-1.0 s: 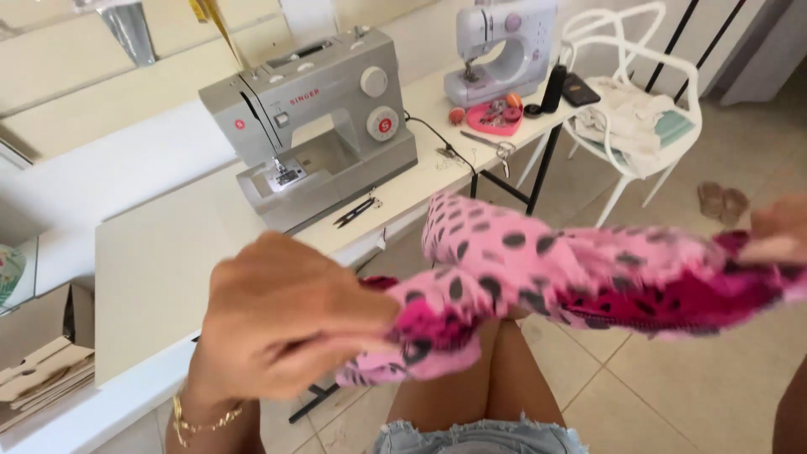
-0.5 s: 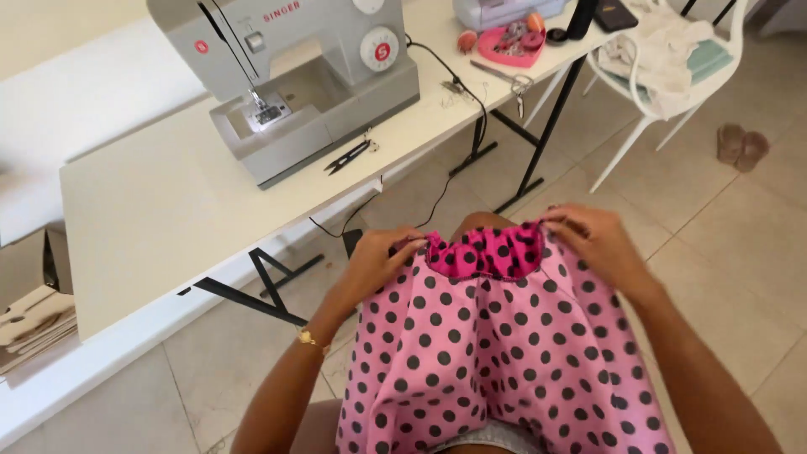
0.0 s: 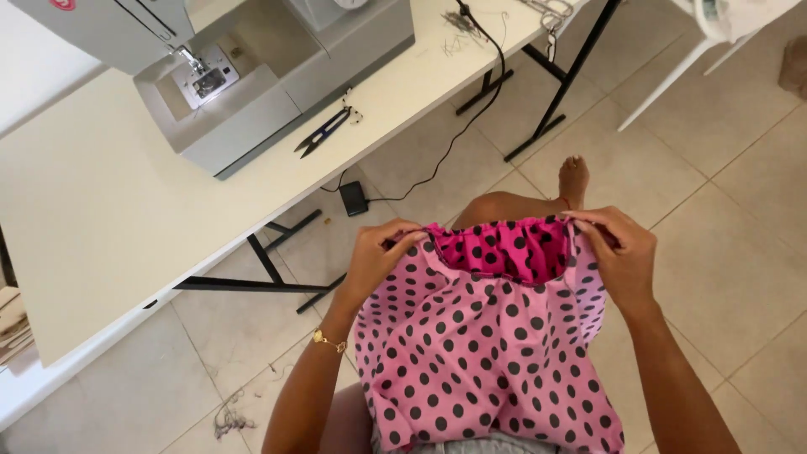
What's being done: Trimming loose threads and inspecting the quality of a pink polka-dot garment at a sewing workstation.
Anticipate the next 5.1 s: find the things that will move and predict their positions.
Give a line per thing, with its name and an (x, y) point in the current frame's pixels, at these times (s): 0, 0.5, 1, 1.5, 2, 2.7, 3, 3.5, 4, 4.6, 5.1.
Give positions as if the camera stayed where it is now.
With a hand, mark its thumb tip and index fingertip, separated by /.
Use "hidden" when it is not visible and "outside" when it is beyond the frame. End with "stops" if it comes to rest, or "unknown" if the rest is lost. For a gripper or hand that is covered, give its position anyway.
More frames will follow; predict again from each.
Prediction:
pink polka-dot garment: (485, 330) (487, 302) (493, 300) (504, 304) (516, 314) (530, 338) (583, 319) (620, 357) (665, 339) outside (495, 364)
left hand: (425, 231)/(428, 231) (443, 203)/(449, 190) (460, 205)/(456, 203) (460, 213)/(465, 206) (478, 243)/(460, 238) (430, 300)/(448, 282) (477, 248)/(445, 245) (327, 217)/(392, 271) (343, 217)/(508, 197) unknown
right hand: (573, 218)/(566, 213) (547, 193)/(536, 186) (541, 199)/(541, 198) (549, 210)/(538, 205) (527, 242)/(529, 240) (610, 277)/(599, 274) (800, 207)/(765, 217) outside outside outside (565, 263)/(551, 254)

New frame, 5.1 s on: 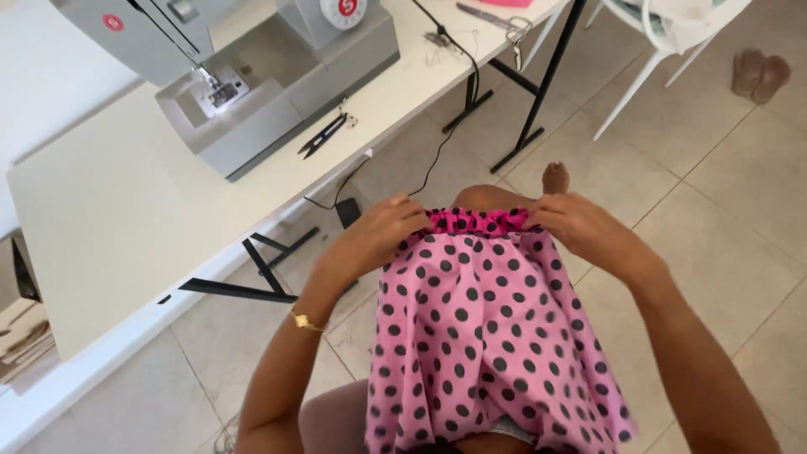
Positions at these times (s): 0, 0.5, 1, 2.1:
pink polka-dot garment: (489, 325) (474, 302) (476, 291) (474, 286)
left hand: (402, 235)/(429, 228) (428, 222)/(445, 203) (475, 262)/(460, 210) (466, 245)/(448, 196)
right hand: (544, 234)/(531, 227) (528, 215)/(513, 200) (467, 271)/(485, 207) (470, 254)/(485, 199)

